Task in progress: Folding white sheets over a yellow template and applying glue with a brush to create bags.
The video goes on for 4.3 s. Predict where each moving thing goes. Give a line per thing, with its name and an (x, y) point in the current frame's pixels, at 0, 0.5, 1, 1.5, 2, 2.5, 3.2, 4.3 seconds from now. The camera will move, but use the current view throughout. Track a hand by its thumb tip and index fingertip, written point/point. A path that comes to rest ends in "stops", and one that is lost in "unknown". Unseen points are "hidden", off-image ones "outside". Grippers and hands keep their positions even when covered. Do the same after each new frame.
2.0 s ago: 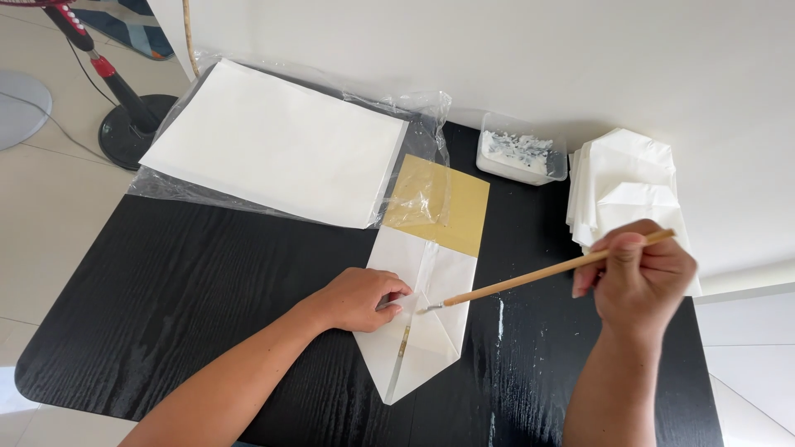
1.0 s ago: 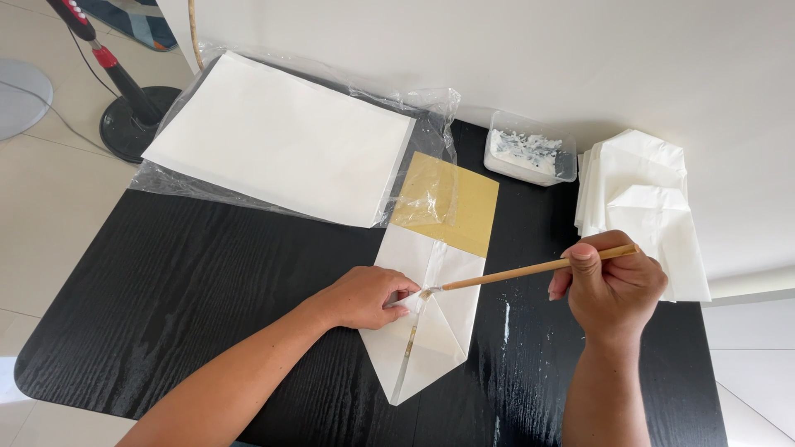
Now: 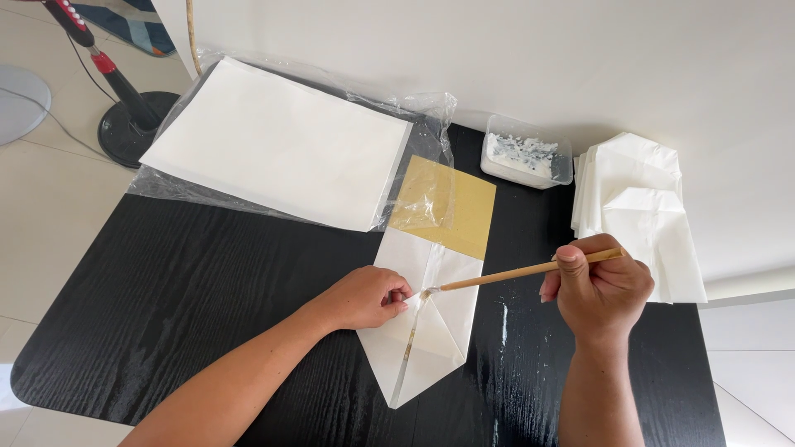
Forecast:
wooden glue brush: (523, 272) (520, 282) (528, 271) (598, 274) (557, 384) (518, 390) (534, 412) (541, 411)
right hand: (564, 246)/(556, 264) (565, 251)/(555, 273) (574, 248)/(563, 265) (695, 265)/(664, 274) (612, 436)/(605, 427) outside/(560, 435) outside outside

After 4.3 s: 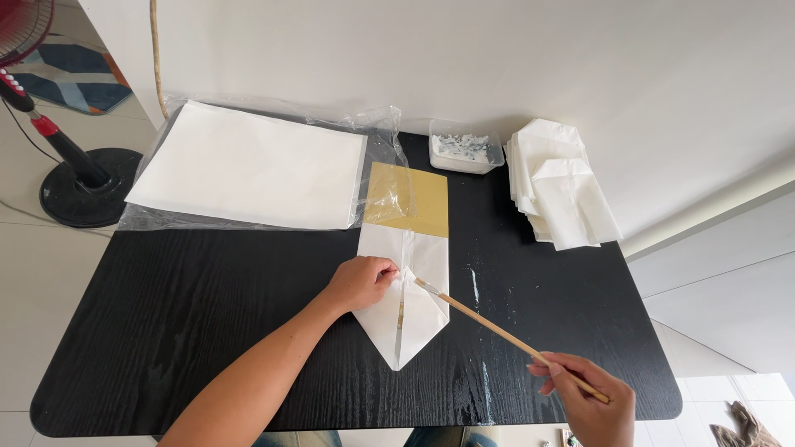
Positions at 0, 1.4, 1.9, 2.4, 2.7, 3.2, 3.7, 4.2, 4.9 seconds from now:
wooden glue brush: (511, 339) (534, 337) (508, 338) (459, 360) (456, 365) (499, 349) (492, 332) (484, 323) (492, 322)
left hand: (390, 277)/(391, 282) (389, 284)/(396, 278) (379, 303)/(402, 258) (380, 303)/(397, 253) stops
right hand: (550, 372)/(546, 362) (577, 369)/(571, 364) (546, 366)/(543, 361) (480, 405)/(484, 389) (474, 405)/(480, 393) (535, 386)/(531, 383) (533, 337)/(529, 344) (515, 330)/(515, 334) (531, 329)/(528, 332)

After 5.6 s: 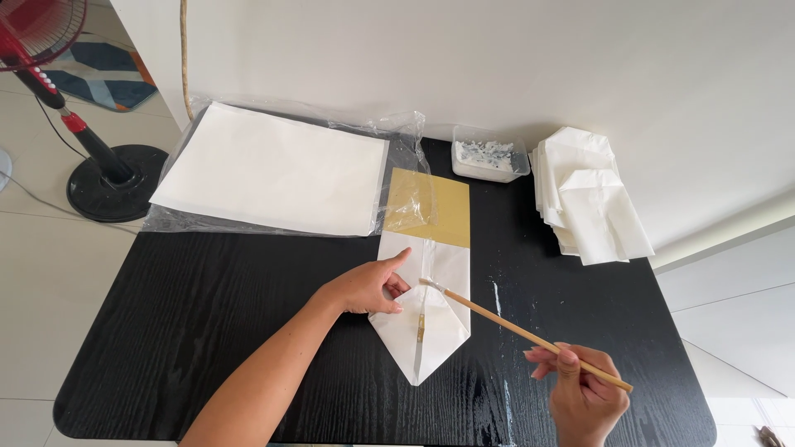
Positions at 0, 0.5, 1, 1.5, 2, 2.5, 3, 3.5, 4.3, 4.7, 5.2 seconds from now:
wooden glue brush: (524, 334) (517, 330) (510, 332) (518, 334) (541, 325) (520, 332) (551, 336) (526, 329) (569, 341) (508, 324) (551, 339)
right hand: (563, 346)/(560, 349) (553, 341)/(551, 343) (552, 341)/(548, 345) (564, 340)/(557, 345) (590, 336)/(580, 341) (567, 336)/(561, 347) (600, 339)/(591, 350) (574, 330)/(567, 339) (617, 343)/(608, 355) (556, 325)/(549, 335) (597, 342)/(589, 352)

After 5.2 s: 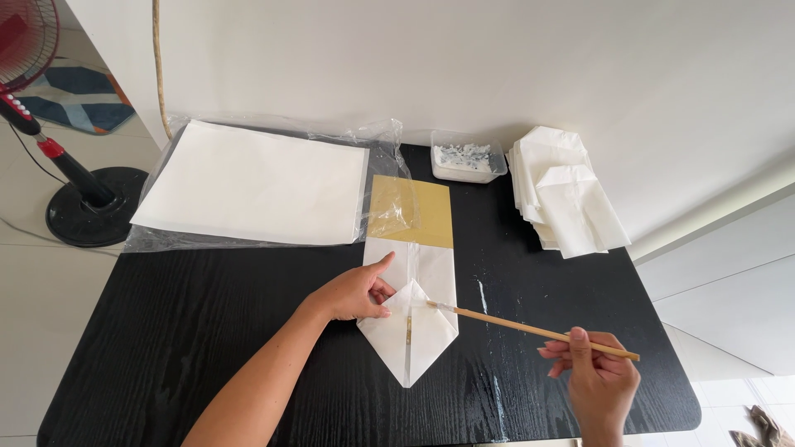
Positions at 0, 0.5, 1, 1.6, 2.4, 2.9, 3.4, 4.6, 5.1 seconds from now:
wooden glue brush: (533, 329) (498, 311) (532, 320) (537, 321) (507, 309) (505, 323) (506, 325) (540, 329) (533, 326)
right hand: (576, 329)/(569, 340) (547, 312)/(540, 321) (582, 321)/(572, 327) (583, 321)/(575, 329) (557, 309)/(549, 316) (555, 322)/(546, 331) (552, 324)/(545, 332) (587, 328)/(578, 335) (581, 325)/(573, 333)

